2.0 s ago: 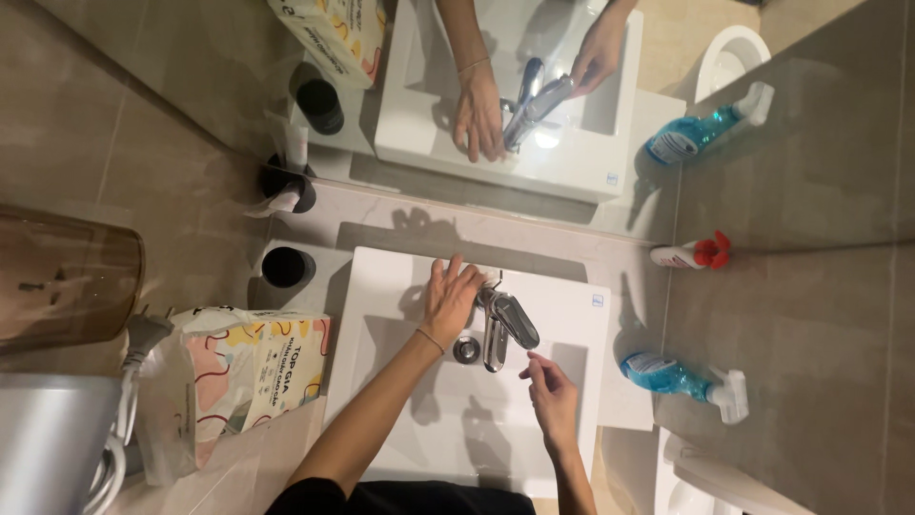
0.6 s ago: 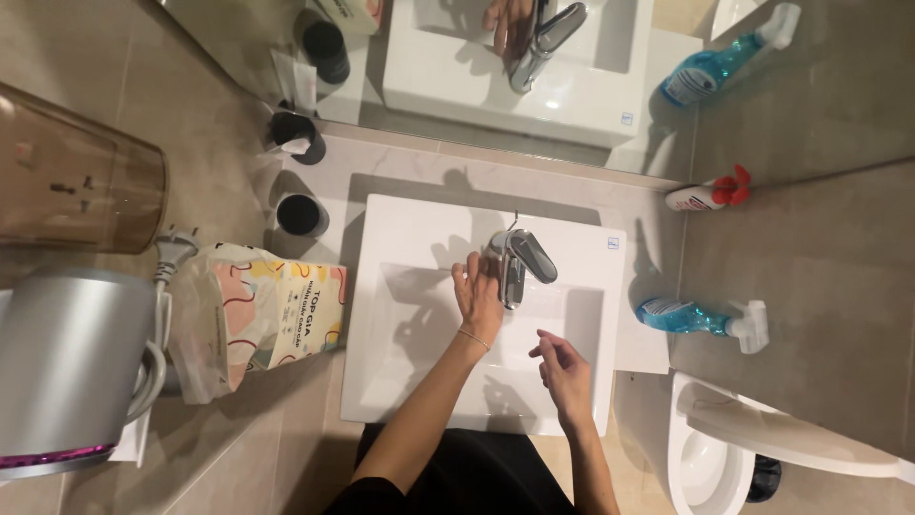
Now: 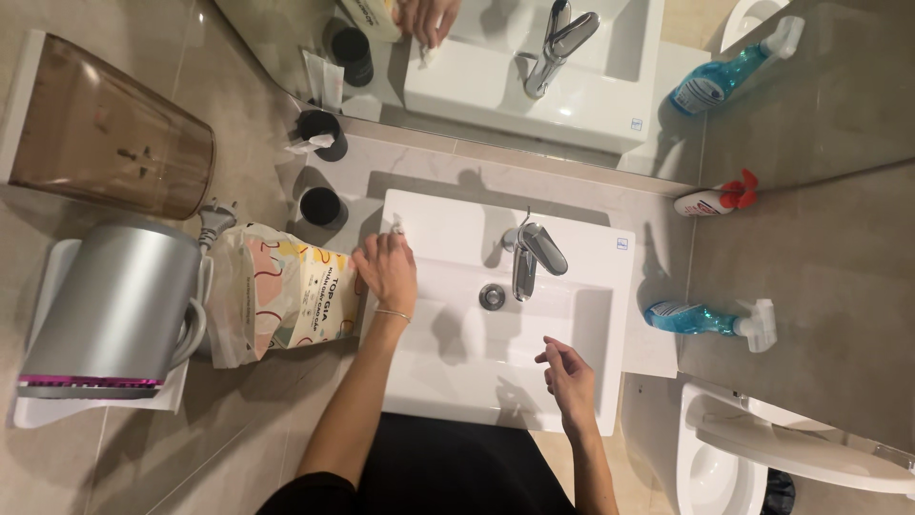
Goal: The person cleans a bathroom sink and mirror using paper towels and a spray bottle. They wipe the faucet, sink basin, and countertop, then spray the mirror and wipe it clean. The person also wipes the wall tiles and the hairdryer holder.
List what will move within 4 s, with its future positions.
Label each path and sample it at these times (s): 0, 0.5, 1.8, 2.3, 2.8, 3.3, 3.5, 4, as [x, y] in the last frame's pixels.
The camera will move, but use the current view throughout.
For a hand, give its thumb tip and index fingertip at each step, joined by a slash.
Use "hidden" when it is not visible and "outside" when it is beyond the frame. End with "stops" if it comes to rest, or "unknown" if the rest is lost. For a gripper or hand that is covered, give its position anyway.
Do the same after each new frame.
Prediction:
crumpled white paper towel: [395, 227] [418, 227] [531, 280] [557, 266] [594, 225] [518, 186] [511, 180] [542, 186]
left hand: [404, 243]/[402, 243] [424, 234]/[421, 235] [525, 292]/[531, 272] [522, 330]/[525, 294] [446, 310]/[448, 292] [437, 262]/[435, 248] [428, 267]/[423, 252] [420, 274]/[414, 261]
right hand: [549, 348]/[544, 340] [534, 353]/[529, 344] [560, 303]/[563, 289] [541, 280]/[548, 286] [594, 239]/[593, 235] [529, 191]/[525, 184] [522, 180]/[510, 173] [551, 190]/[540, 187]

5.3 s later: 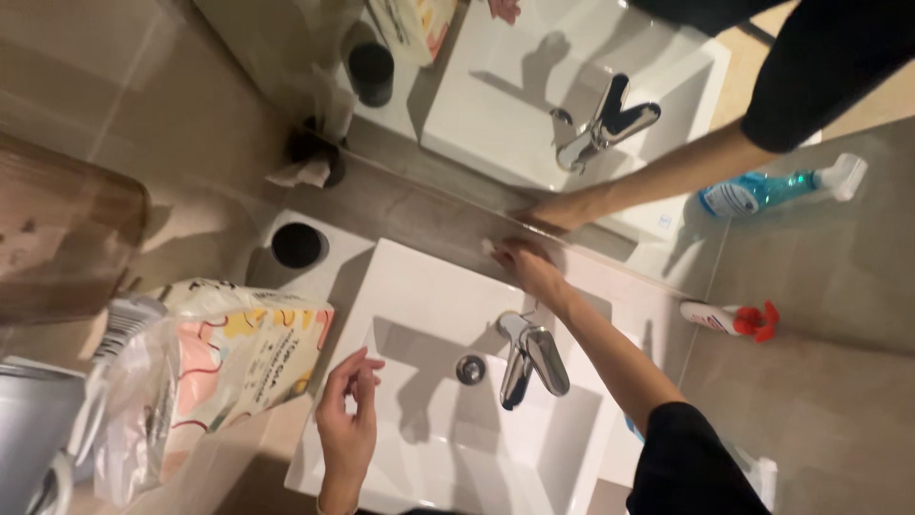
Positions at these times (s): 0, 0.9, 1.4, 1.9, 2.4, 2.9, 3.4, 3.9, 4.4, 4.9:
crumpled white paper towel: [490, 249] [498, 246] [497, 237] [494, 236] [499, 229] [493, 237] [499, 230] [493, 236] [487, 236] [492, 230]
left hand: [368, 369]/[364, 348] [358, 377]/[354, 356] [361, 377]/[356, 355] [360, 376]/[354, 354] [358, 377]/[353, 355] [349, 379]/[343, 357] [348, 378]/[343, 357] [351, 375]/[346, 355] [345, 381]/[341, 361] [345, 378]/[339, 358]
right hand: [495, 255]/[496, 250] [533, 256]/[504, 243] [501, 248]/[508, 247] [498, 246]/[504, 247] [500, 238]/[506, 241] [500, 249]/[505, 247] [505, 248]/[509, 246] [502, 255]/[505, 249] [501, 241]/[505, 252] [501, 244]/[504, 240]

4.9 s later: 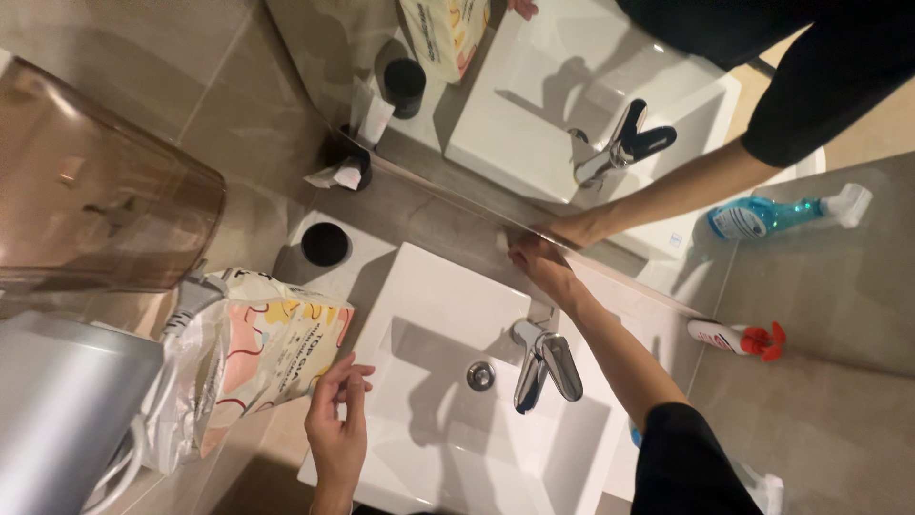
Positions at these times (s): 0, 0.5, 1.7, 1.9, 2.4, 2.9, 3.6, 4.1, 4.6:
crumpled white paper towel: [503, 242] [507, 233] [538, 495] [504, 500] [476, 478] [498, 510] outside outside outside
left hand: [359, 378]/[354, 357] [358, 382]/[354, 361] [534, 495]/[545, 478] [502, 491]/[510, 484] [460, 474]/[457, 461] outside/[512, 511] outside/[499, 508] outside outside/[287, 499]
right hand: [512, 257]/[515, 252] [511, 247]/[516, 245] [540, 492]/[516, 486] [507, 491]/[487, 491] [498, 504]/[474, 500] [500, 511]/[482, 501] outside outside outside/[408, 513]

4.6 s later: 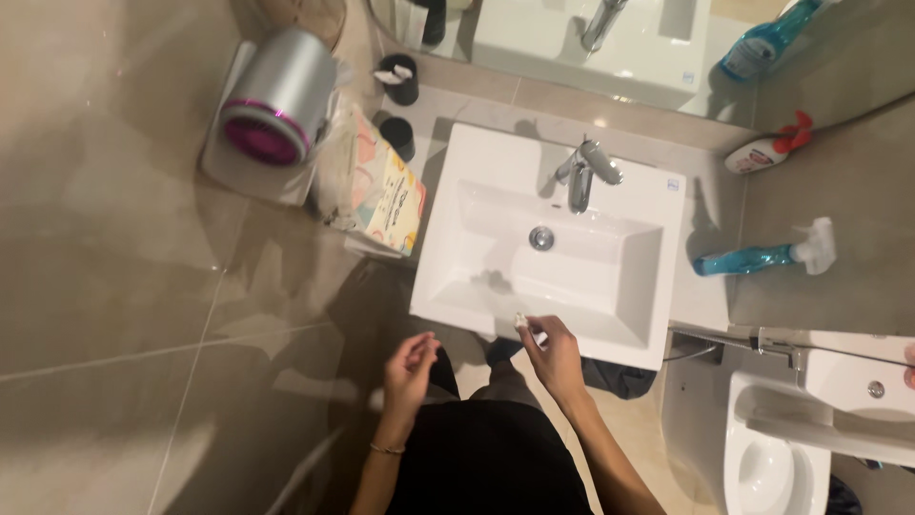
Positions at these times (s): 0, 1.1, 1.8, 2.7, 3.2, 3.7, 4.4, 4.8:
crumpled white paper towel: [525, 325] [612, 348] [573, 239] [578, 242] [544, 285] [532, 272] [556, 258] [572, 297]
right hand: [521, 330]/[526, 322] [605, 346]/[611, 349] [571, 249]/[571, 250] [575, 247]/[576, 247] [546, 291]/[544, 289] [531, 279]/[530, 282] [554, 264]/[550, 264] [575, 299]/[560, 299]

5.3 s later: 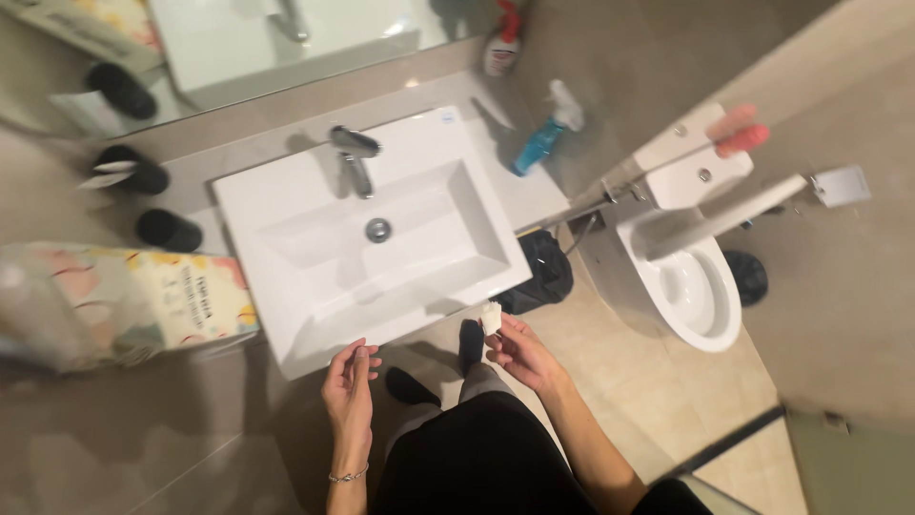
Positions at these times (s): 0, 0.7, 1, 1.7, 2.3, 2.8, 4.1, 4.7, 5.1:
crumpled white paper towel: [490, 318] [539, 287] [520, 269] [508, 230] hidden hidden hidden hidden hidden
patterned Top Gia paper towel pack: [129, 300] [129, 300] [129, 300] [129, 300] [129, 300] [129, 300] [167, 327] [156, 309] [156, 313]
blue spray bottle: [545, 136] [545, 136] [545, 136] [545, 136] [545, 136] [545, 136] [499, 158] [257, 86] [209, 50]
left hand: [362, 353]/[366, 343] [474, 315]/[472, 311] [485, 309]/[483, 312] [479, 312]/[478, 313] [477, 313]/[486, 321] [222, 276]/[156, 262] [173, 284]/[165, 274] [166, 277]/[124, 259] [169, 279]/[130, 262]
right hand: [498, 319]/[485, 322] [537, 292]/[533, 294] [516, 272]/[513, 276] [529, 299]/[519, 300] [553, 292]/[544, 305] [389, 298]/[382, 297] [481, 118]/[485, 116] [204, 11]/[222, 6] outside

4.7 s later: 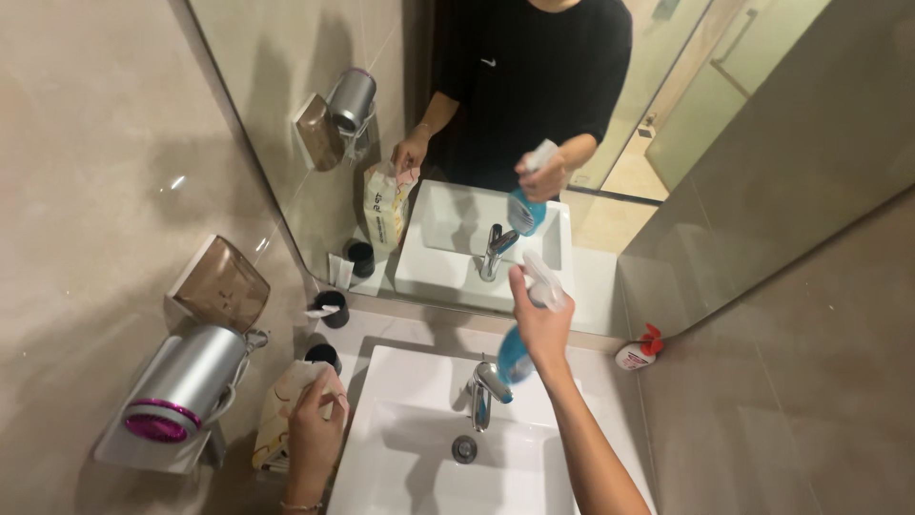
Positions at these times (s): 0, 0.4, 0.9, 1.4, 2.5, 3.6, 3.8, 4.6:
patterned Top Gia paper towel pack: [293, 415] [290, 416] [296, 417] [303, 408] [346, 418] [361, 426] stops
blue spray bottle: [525, 329] [518, 304] [578, 364] [642, 409] [646, 443] stops
left hand: [341, 404]/[327, 374] [339, 405]/[326, 376] [343, 402]/[331, 377] [336, 410]/[317, 394] [325, 424]/[322, 407] [326, 429]/[328, 435] [326, 427]/[332, 432] [307, 433]/[312, 438]
right hand: [513, 273]/[518, 270] [506, 244]/[519, 238] [562, 310]/[570, 306] [656, 366]/[664, 367] [355, 436]/[337, 428] [382, 430]/[377, 419] [380, 429]/[373, 418] [402, 406]/[403, 401]

